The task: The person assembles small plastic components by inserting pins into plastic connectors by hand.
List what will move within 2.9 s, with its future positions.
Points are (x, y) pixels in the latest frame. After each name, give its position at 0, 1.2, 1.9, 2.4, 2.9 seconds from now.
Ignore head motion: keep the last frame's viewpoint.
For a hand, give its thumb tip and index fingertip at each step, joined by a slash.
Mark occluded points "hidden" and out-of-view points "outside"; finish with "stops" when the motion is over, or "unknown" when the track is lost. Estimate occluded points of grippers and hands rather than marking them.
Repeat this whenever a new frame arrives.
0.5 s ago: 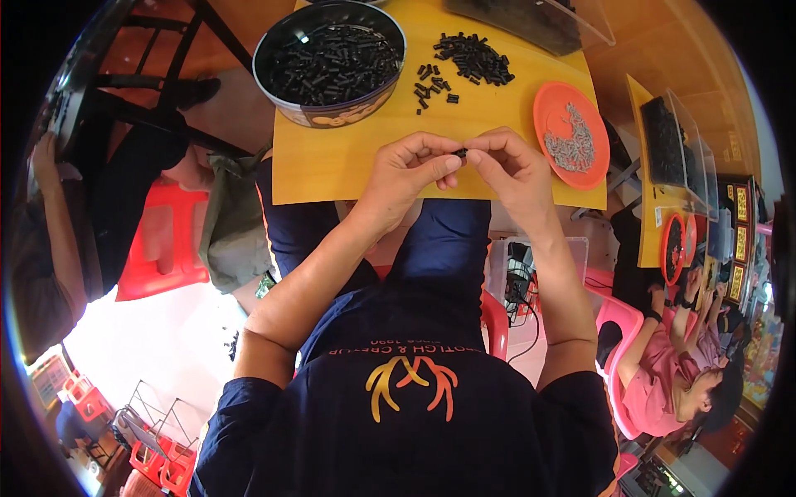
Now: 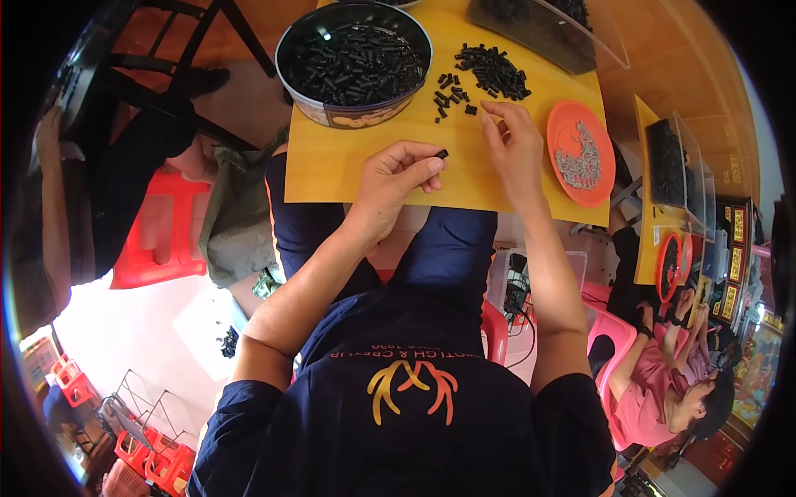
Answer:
black plastic connector body: (442, 154) (448, 155) (468, 171) (470, 173) (467, 189)
small black plastic cap: (470, 109) (482, 136) (476, 168) (487, 175) hidden
left hand: (435, 163)/(440, 152) (444, 164)/(447, 153) (460, 178)/(465, 166) (465, 185)/(469, 167) (462, 203)/(472, 181)
right hand: (482, 119)/(485, 107) (485, 142)/(483, 135) (481, 170)/(479, 165) (499, 168)/(467, 156) (482, 188)/(469, 195)

